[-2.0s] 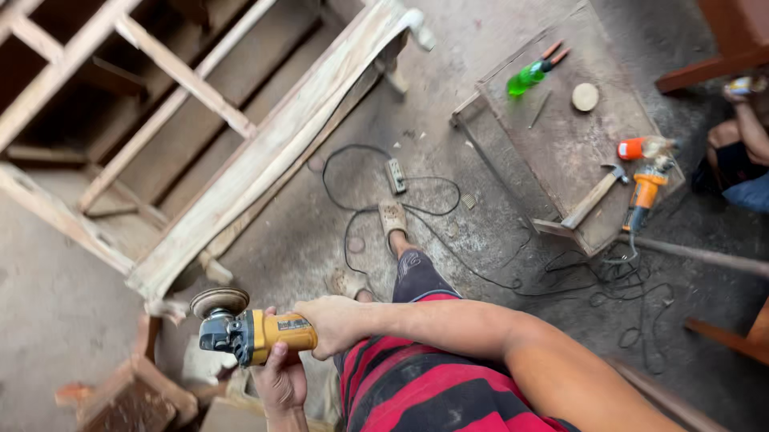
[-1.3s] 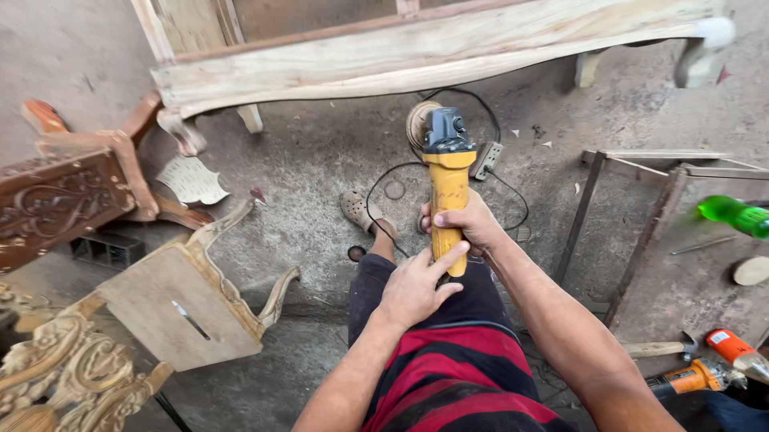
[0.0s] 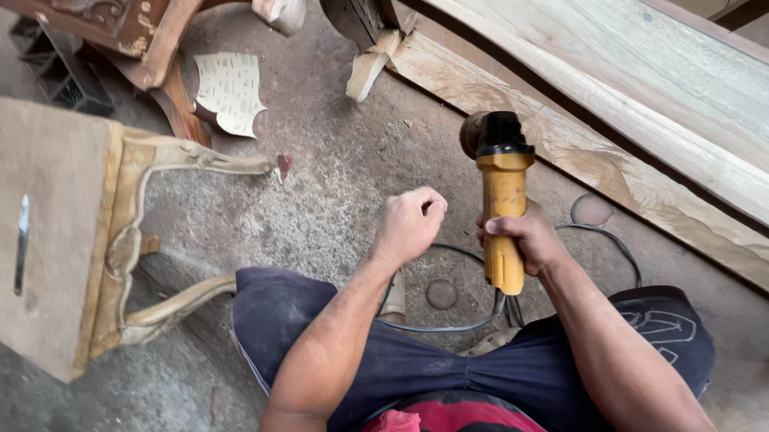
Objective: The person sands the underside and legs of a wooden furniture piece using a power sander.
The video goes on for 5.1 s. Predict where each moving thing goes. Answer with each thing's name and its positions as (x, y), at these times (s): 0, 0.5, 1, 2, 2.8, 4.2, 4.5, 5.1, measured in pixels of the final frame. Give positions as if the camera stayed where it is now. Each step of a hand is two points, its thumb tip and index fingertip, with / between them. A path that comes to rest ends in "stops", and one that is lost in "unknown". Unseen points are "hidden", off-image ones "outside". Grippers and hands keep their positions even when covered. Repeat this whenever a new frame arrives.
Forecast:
yellow angle grinder with sanding disc: (503, 196) (502, 195) (481, 194) (451, 163) (384, 107) (400, 127) (392, 137) (393, 149)
left hand: (439, 202)/(444, 205) (429, 148)/(415, 131) (429, 152)/(419, 133) (434, 238)/(455, 219) (380, 167)/(395, 142) (400, 132)/(417, 150) (388, 137)/(401, 154) (391, 155)/(402, 170)
right hand: (492, 223)/(486, 207) (493, 238)/(483, 217) (475, 226)/(457, 201) (447, 172)/(447, 169) (386, 130)/(390, 139) (392, 144)/(396, 131) (385, 153)/(388, 139) (386, 159)/(392, 147)

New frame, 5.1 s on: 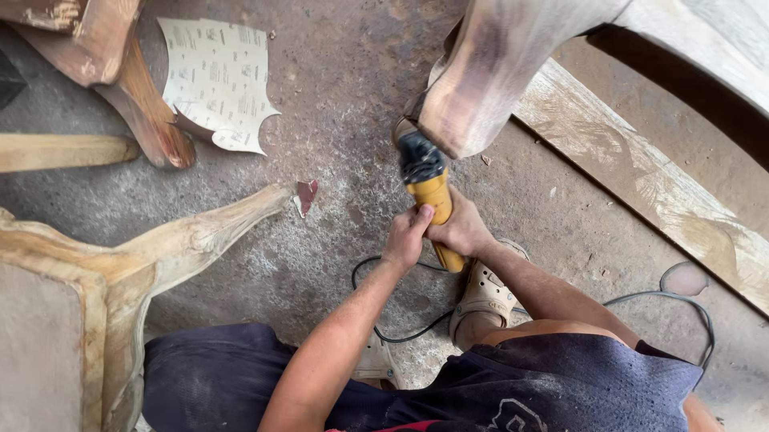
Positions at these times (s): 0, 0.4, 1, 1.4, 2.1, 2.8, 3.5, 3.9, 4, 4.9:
yellow angle grinder with sanding disc: (430, 194) (426, 191) (442, 180) (448, 175) (447, 170) (445, 165) (459, 189) (460, 155) (460, 156) (456, 206)
left hand: (427, 206)/(434, 211) (422, 204)/(431, 208) (431, 176)/(441, 187) (437, 174)/(443, 192) (439, 169)/(442, 186) (432, 164)/(436, 179) (452, 161)/(444, 168) (459, 161)/(462, 182) (461, 160)/(466, 178) (442, 172)/(451, 181)
right hand: (422, 227)/(430, 193) (419, 224)/(435, 195) (428, 210)/(437, 184) (435, 197)/(436, 176) (437, 196)/(450, 174) (434, 190)/(444, 171) (445, 192)/(439, 172) (451, 190)/(446, 168) (449, 188)/(450, 162) (449, 174)/(441, 168)

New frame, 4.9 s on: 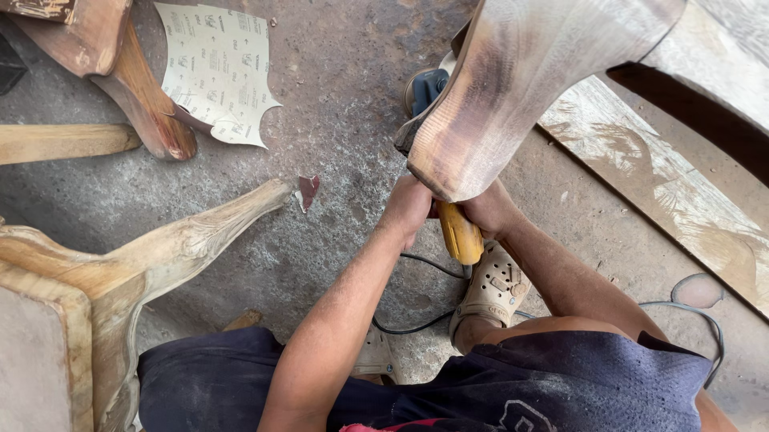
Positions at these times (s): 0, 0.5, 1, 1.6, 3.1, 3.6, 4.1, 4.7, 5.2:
yellow angle grinder with sanding disc: (453, 210) (447, 184) (448, 171) (447, 156) (449, 171) (468, 161) (473, 157) (459, 176) (474, 173)
left hand: (437, 174)/(449, 183) (428, 181)/(437, 190) (427, 170)/(428, 176) (433, 153)/(426, 152) (441, 175)/(449, 190) (458, 157)/(466, 177) (469, 155)/(467, 177) (450, 178)/(457, 196) (466, 180)/(471, 190)
right hand: (441, 177)/(435, 169) (432, 203)/(433, 180) (435, 191)/(440, 171) (432, 179)/(445, 161) (447, 207)/(443, 178) (464, 188)/(465, 152) (472, 183)/(463, 160) (455, 207)/(451, 180) (473, 210)/(473, 177)

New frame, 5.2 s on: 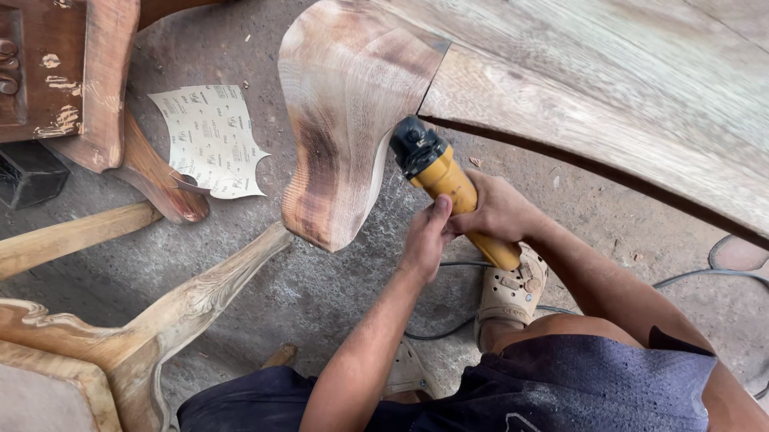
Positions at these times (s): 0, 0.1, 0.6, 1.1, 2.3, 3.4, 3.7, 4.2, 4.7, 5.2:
yellow angle grinder with sanding disc: (449, 187) (453, 174) (457, 174) (457, 172) (434, 186) (428, 170) (430, 169) (431, 171) (423, 176) (416, 193)
left hand: (440, 199)/(459, 199) (445, 187)/(466, 190) (442, 177)/(465, 185) (443, 176)/(465, 183) (425, 194)/(446, 201) (410, 175)/(433, 184) (414, 174)/(438, 186) (416, 171)/(435, 194) (411, 179)/(432, 194) (402, 202)/(427, 206)
right hand: (450, 230)/(450, 191) (454, 217)/(455, 179) (451, 207)/(453, 177) (452, 205)/(459, 173) (431, 223)/(429, 189) (418, 203)/(427, 167) (419, 203)/(422, 165) (423, 202)/(418, 175) (419, 209)/(414, 181) (411, 229)/(417, 195)

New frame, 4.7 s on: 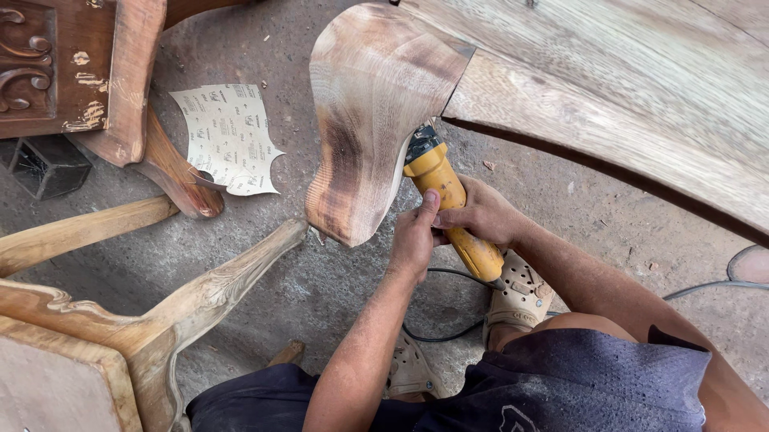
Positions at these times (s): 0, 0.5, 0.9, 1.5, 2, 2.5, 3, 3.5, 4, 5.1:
yellow angle grinder with sanding disc: (441, 188) (433, 205) (429, 185) (437, 185) (434, 188) (430, 208) (465, 189) (470, 199) (456, 184) (442, 202)
left hand: (429, 191)/(450, 206) (419, 214)/(444, 218) (411, 188)/(434, 195) (420, 181)/(440, 201) (420, 190)/(438, 207) (424, 220)/(442, 222) (449, 189)/(468, 195) (442, 184)/(464, 195) (441, 184)/(462, 201) (431, 213)/(448, 212)
right hand: (436, 222)/(432, 193) (427, 241)/(434, 208) (419, 221)/(426, 182) (428, 213)/(425, 181) (426, 219)/(423, 194) (430, 245)/(436, 210) (459, 220)/(460, 181) (451, 210)/(451, 205) (449, 213)/(441, 186) (440, 240)/(447, 201)

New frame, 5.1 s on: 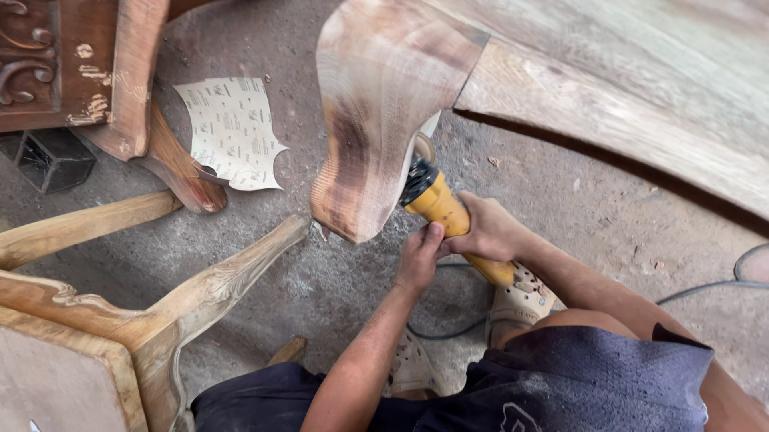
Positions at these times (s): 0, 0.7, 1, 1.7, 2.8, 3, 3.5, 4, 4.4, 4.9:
yellow angle grinder with sanding disc: (445, 211) (487, 177) (486, 174) (471, 181) (445, 204) (447, 207) (454, 200) (441, 229) (456, 206) (464, 190)
left hand: (434, 222)/(451, 222) (474, 174)/(494, 187) (474, 173)/(489, 188) (460, 187)/(475, 204) (435, 211)/(460, 214) (435, 210)/(460, 214) (436, 202)/(457, 210) (433, 231)/(450, 231) (448, 215)/(464, 219) (450, 190)/(465, 210)
right hand: (443, 248)/(449, 210) (481, 210)/(482, 166) (483, 205)/(480, 177) (464, 215)/(463, 187) (433, 241)/(444, 203) (434, 239)/(440, 197) (443, 234)/(448, 203) (445, 256)/(445, 228) (453, 244)/(457, 209) (458, 222)/(458, 191)

